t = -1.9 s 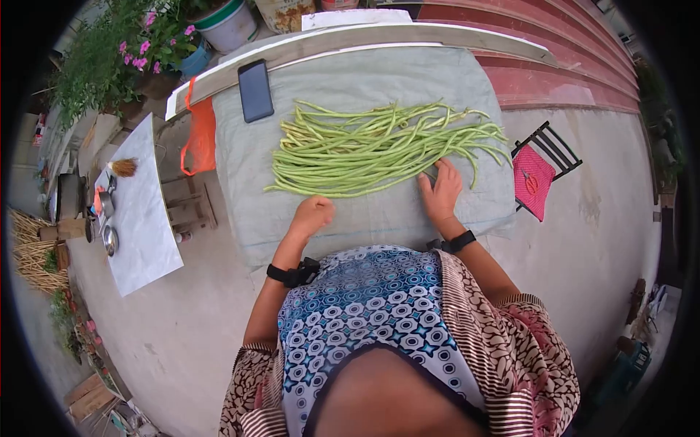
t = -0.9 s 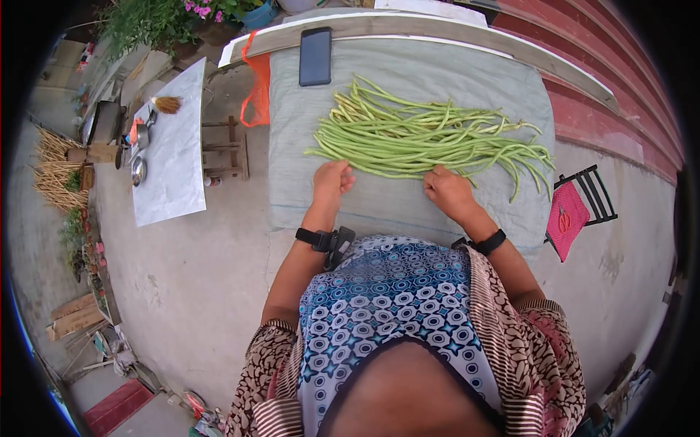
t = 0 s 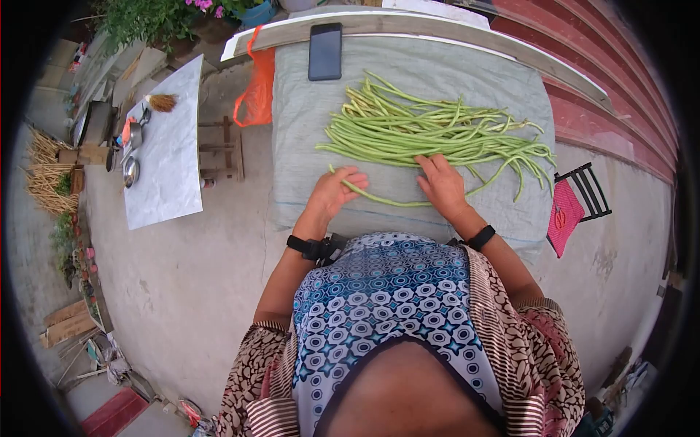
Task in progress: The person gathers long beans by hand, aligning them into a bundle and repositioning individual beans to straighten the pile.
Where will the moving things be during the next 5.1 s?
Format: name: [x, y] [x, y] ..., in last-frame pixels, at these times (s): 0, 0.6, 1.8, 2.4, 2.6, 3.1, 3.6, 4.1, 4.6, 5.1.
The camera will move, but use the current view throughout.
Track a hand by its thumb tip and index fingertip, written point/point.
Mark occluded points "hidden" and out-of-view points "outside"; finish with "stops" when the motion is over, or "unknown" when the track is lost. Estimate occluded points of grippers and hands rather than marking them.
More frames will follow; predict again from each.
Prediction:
bunch of green long beans: [399, 203] [386, 205] [354, 188] [348, 192] [360, 196] [385, 177] [356, 195] [352, 200] [348, 198] [342, 194]
left hand: [348, 167]/[356, 170] [354, 160]/[363, 164] [338, 153]/[354, 149] [330, 150]/[337, 158] [333, 148]/[339, 158] [302, 142]/[307, 149] [313, 145]/[321, 149] [324, 146]/[342, 143] [331, 147]/[343, 140] [332, 144]/[338, 145]
right hand: [420, 178]/[420, 162] [414, 174]/[415, 166] [398, 197]/[400, 195] [393, 201]/[394, 188] [414, 212]/[421, 201] [498, 191]/[507, 185] [421, 152]/[421, 138] [407, 146]/[408, 137] [394, 175]/[395, 165] [384, 189]/[385, 170]

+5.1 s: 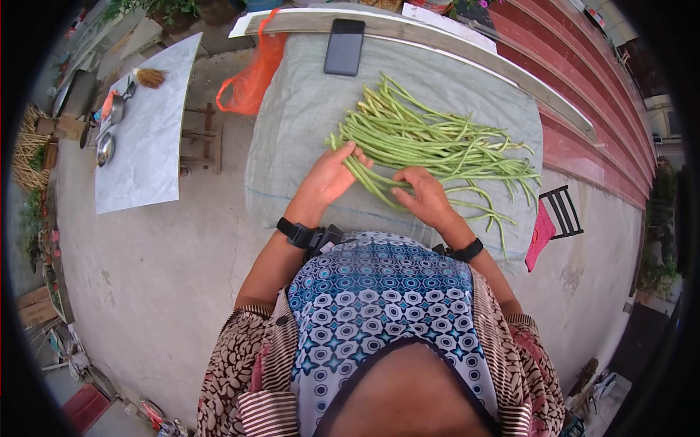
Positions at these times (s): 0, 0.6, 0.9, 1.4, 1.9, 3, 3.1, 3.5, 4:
left hand: [350, 141]/[357, 143] [343, 130]/[346, 148] [324, 137]/[327, 153] [326, 143]/[330, 153] [329, 145]/[336, 151] [339, 149]/[348, 137] [337, 146]/[346, 139] [327, 134]/[350, 140] [318, 131]/[347, 136]
right hand: [397, 193]/[399, 175] [408, 200]/[407, 187] [458, 204]/[459, 190] [440, 159]/[440, 146] [448, 148]/[451, 140] [399, 188]/[397, 182] [398, 188]/[397, 182] [375, 187]/[376, 177] [367, 194]/[369, 182]

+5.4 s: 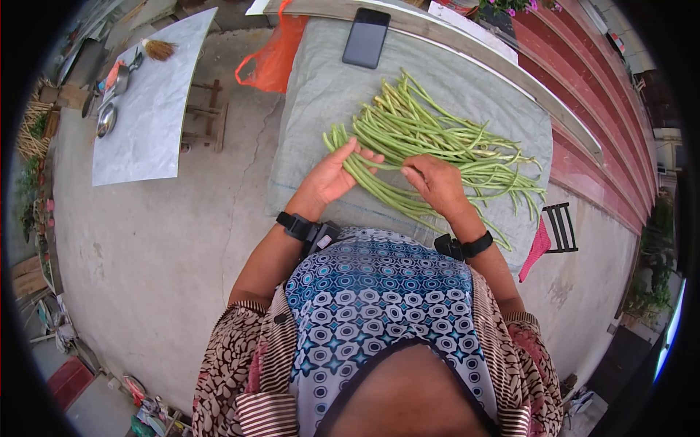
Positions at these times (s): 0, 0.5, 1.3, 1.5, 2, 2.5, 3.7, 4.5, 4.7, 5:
bunch of green long beans: [392, 194] [397, 200] [390, 199] [388, 196] [395, 203] [398, 207] [386, 203] [441, 166] [449, 160] [463, 163]
left hand: [352, 138]/[360, 147] [343, 143]/[345, 152] [348, 147]/[357, 142] [347, 149]/[357, 148] [343, 152]/[347, 157] [343, 151]/[349, 156] [339, 156]/[346, 151] [427, 98]/[438, 106] [397, 82]/[409, 89] [377, 94]/[390, 99]
right hand: [405, 172]/[409, 166] [502, 166]/[508, 170] [411, 191]/[412, 184] [407, 195]/[409, 187] [458, 202]/[467, 205] [468, 207]/[470, 203] [404, 189]/[406, 185] [465, 209]/[474, 179] [496, 212]/[502, 191] [534, 209]/[539, 191]

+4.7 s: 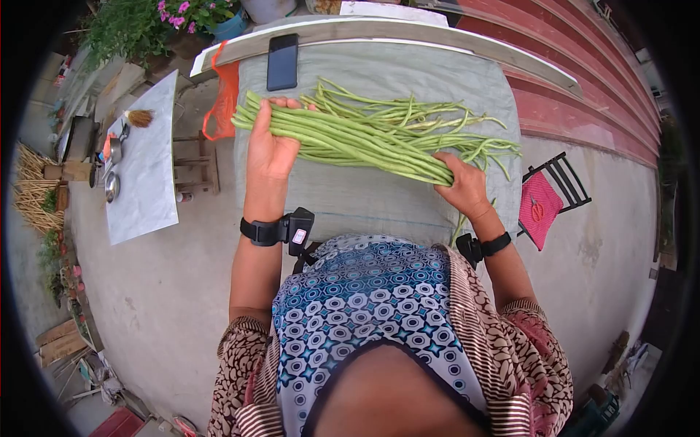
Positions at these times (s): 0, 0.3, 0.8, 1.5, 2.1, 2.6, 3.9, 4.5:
bunch of green long beans: [361, 144] [385, 142] [379, 138] [368, 143] [368, 143] [368, 143] [368, 201] [357, 209]
left hand: [262, 101]/[272, 103] [283, 111]/[294, 111] [305, 116]/[311, 117] [281, 157]/[284, 159] [303, 171]/[312, 170] [309, 165]/[321, 166] [292, 156]/[303, 163] [289, 162]/[302, 165]
right hand: [439, 180]/[437, 155] [476, 162]/[472, 140] [456, 144]/[447, 128] [382, 183]/[370, 170] [343, 177]/[338, 166] [335, 183]/[335, 177] [415, 211]/[444, 216] [354, 182]/[347, 165]

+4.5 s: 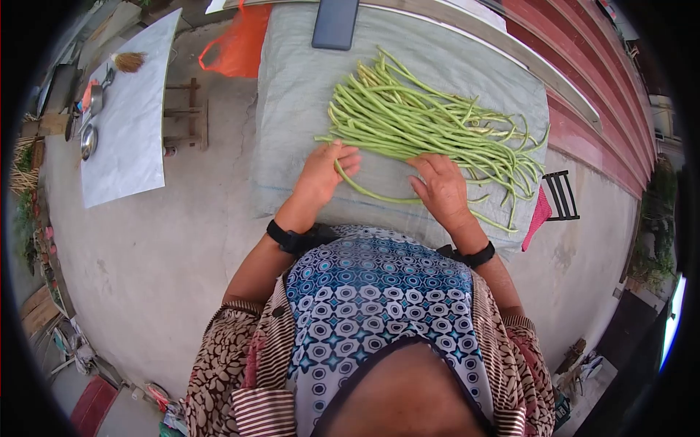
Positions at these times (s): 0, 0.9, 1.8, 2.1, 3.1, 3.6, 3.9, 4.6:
bunch of green long beans: [394, 200] [378, 188] [394, 198] [383, 195] [395, 191] [384, 186] [375, 195] [371, 203]
left hand: [336, 139]/[347, 144] [328, 147]/[338, 142] [306, 154]/[312, 159] [269, 158]/[274, 161] [259, 156]/[264, 158] [295, 139]/[303, 144] [298, 146]/[304, 150] [320, 149]/[331, 144]
right hand: [414, 180]/[413, 162] [377, 181]/[379, 174] [467, 179]/[473, 178] [483, 180]/[488, 177] [555, 176]/[563, 175] [423, 182]/[423, 171] [378, 155]/[381, 148] [347, 177]/[352, 166]

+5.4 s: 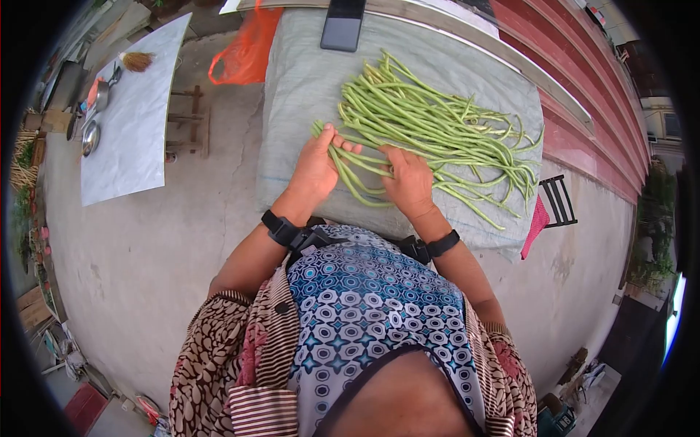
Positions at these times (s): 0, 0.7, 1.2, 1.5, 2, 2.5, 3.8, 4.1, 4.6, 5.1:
bunch of green long beans: [381, 190] [387, 192] [375, 199] [375, 201] [371, 198] [375, 200] [375, 191] [390, 183] [446, 143] [453, 142]
left hand: [330, 123]/[334, 134] [304, 136]/[313, 139] [315, 136]/[326, 141] [322, 132]/[336, 134] [323, 134]/[334, 140] [322, 144]/[328, 147] [340, 132]/[350, 130] [359, 119]/[368, 123] [416, 65]/[429, 74] [368, 80]/[381, 84]
right hand: [387, 168]/[386, 151] [491, 181]/[493, 172] [388, 162]/[389, 150] [374, 171]/[374, 161] [359, 172]/[358, 162] [380, 158]/[386, 146] [371, 173]/[369, 161] [377, 203]/[394, 149] [469, 181]/[474, 171] [524, 180]/[528, 176]

